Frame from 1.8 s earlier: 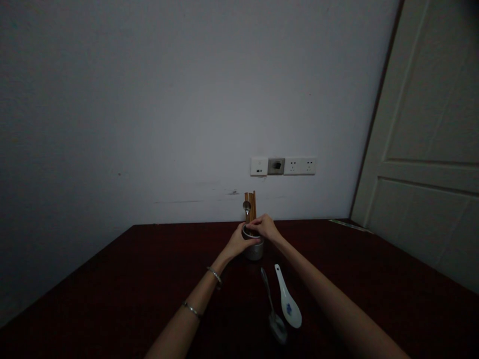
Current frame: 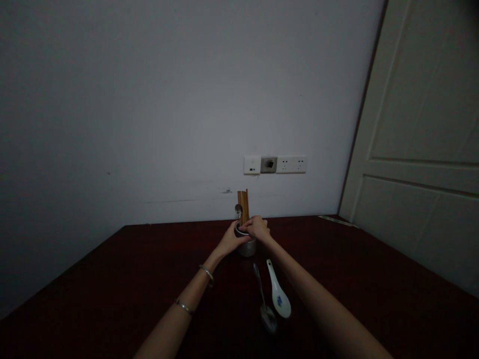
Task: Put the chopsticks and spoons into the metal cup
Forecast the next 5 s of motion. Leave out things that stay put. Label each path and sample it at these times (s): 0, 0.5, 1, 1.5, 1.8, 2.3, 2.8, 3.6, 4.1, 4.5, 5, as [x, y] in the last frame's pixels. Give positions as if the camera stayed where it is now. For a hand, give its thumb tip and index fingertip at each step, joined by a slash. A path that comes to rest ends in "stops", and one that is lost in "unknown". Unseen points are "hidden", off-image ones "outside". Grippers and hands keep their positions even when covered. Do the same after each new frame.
large metal spoon: [265, 304] [265, 304] [265, 304] [265, 304] [265, 304] [265, 304] [265, 304] [264, 305] [266, 304] [265, 272] [237, 198]
left hand: [251, 238]/[244, 223] [251, 238]/[245, 223] [252, 238]/[244, 220] [252, 240]/[239, 218] [248, 237]/[231, 216] [236, 215]/[236, 209] [255, 297]/[268, 292] [257, 302]/[266, 302] [260, 299]/[262, 300] [262, 275]/[263, 275] [241, 202]/[238, 204]
right hand: [240, 227]/[243, 228] [240, 231]/[245, 227] [247, 219]/[249, 220] [261, 222]/[257, 220] [264, 223]/[259, 223] [283, 233]/[281, 234] [281, 239]/[277, 241] stops

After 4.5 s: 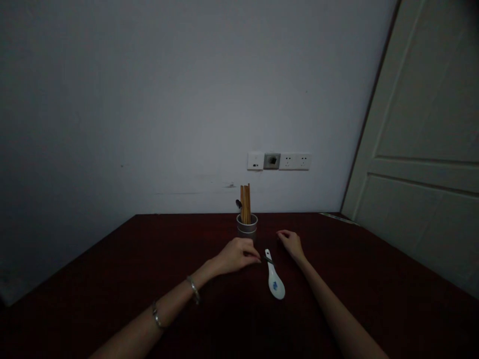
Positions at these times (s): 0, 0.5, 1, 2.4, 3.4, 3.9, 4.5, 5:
large metal spoon: [263, 258] [239, 190] [245, 196] [245, 197] [248, 203] [246, 206] [245, 210] [246, 211]
left hand: [260, 261]/[261, 261] [242, 194]/[240, 196] [249, 200]/[247, 202] [250, 201]/[248, 204] [243, 231]/[246, 215] [248, 228]/[248, 217] stops
right hand: [279, 233]/[276, 234] [278, 232]/[276, 231] [257, 201]/[255, 202] [246, 207]/[245, 207] [245, 212]/[247, 212] unknown

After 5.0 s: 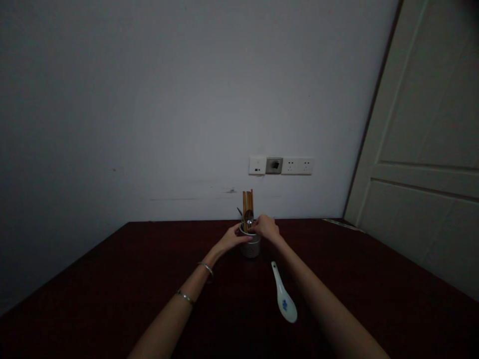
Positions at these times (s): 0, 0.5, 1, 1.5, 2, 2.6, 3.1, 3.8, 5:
white ceramic soup spoon: [284, 297] [284, 297] [284, 297] [284, 297] [282, 294] [284, 295] [266, 246] [255, 236] [264, 210]
left hand: [252, 240]/[251, 226] [248, 245]/[248, 222] [220, 205]/[216, 197] [284, 250]/[279, 258] [277, 258]/[273, 268] [281, 258]/[274, 268] [255, 219]/[253, 229] [243, 213]/[240, 224] [249, 231]/[243, 244]
right hand: [250, 231]/[253, 228] [275, 224]/[276, 221] [290, 249]/[291, 243] [291, 249]/[291, 245] [291, 249]/[290, 246] [291, 250]/[290, 245] [284, 232]/[282, 236] [264, 245]/[267, 253] [263, 194]/[262, 195]

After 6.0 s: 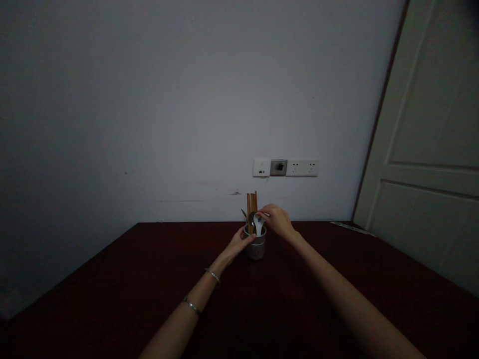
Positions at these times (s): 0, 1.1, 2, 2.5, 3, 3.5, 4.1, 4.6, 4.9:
left hand: [256, 236]/[254, 226] [257, 235]/[255, 228] [257, 236]/[255, 228] [233, 217]/[231, 214] [239, 210]/[239, 208] [240, 210]/[242, 210] [242, 210]/[242, 213] [243, 211]/[246, 213] [245, 211]/[246, 211]
right hand: [258, 214]/[258, 214] [258, 224]/[257, 225] [257, 250]/[254, 228] [253, 250]/[255, 229] stops

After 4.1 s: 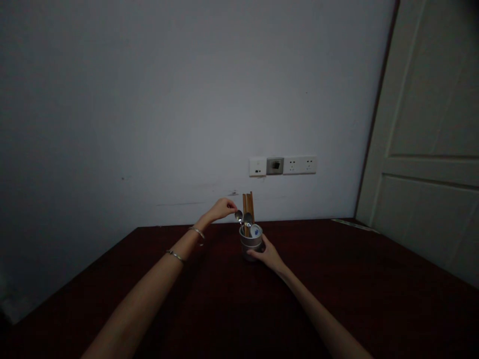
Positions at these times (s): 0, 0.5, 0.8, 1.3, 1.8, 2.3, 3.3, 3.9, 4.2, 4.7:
left hand: [237, 211]/[237, 214] [239, 213]/[242, 215] [240, 212]/[242, 212] [226, 226]/[229, 229] [229, 236]/[231, 238] [226, 259]/[225, 248] [223, 262]/[223, 255] [222, 263]/[223, 255] [222, 264]/[224, 255] [255, 246]/[239, 228]
right hand: [249, 252]/[252, 231] [249, 253]/[252, 231] [249, 252]/[253, 230] [249, 252]/[253, 230] [261, 240]/[266, 225] [276, 255]/[276, 238] [269, 269]/[267, 260] stops

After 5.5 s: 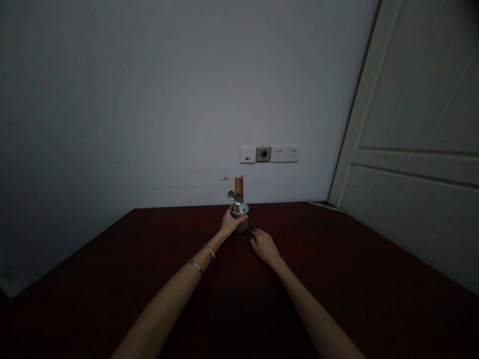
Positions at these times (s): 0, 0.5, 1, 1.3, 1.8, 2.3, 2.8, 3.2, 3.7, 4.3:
small metal spoon: [232, 197] [217, 194] [149, 198] [120, 207] [115, 216] [117, 219] [115, 221] stops
large metal spoon: [237, 201] [223, 198] [157, 201] [130, 210] [126, 219] [128, 222] stops
white ceramic soup spoon: [244, 208] [230, 205] [164, 209] [138, 218] [134, 227] [136, 228] stops
metal cup: [239, 219] [226, 216] [160, 221] [133, 232] [130, 241] [132, 243] [131, 245] stops
bunch of wooden chopsticks: [239, 189] [224, 185] [159, 188] [133, 195] [128, 203] [130, 205] [127, 207] stops
left hand: [246, 217]/[238, 208] [233, 211]/[224, 206] [168, 217]/[158, 211] [141, 227]/[131, 220] [136, 236]/[125, 229] [139, 238]/[127, 231] [138, 240]/[126, 232] [137, 241]/[123, 231] [137, 241]/[124, 230] [104, 273]/[102, 242]

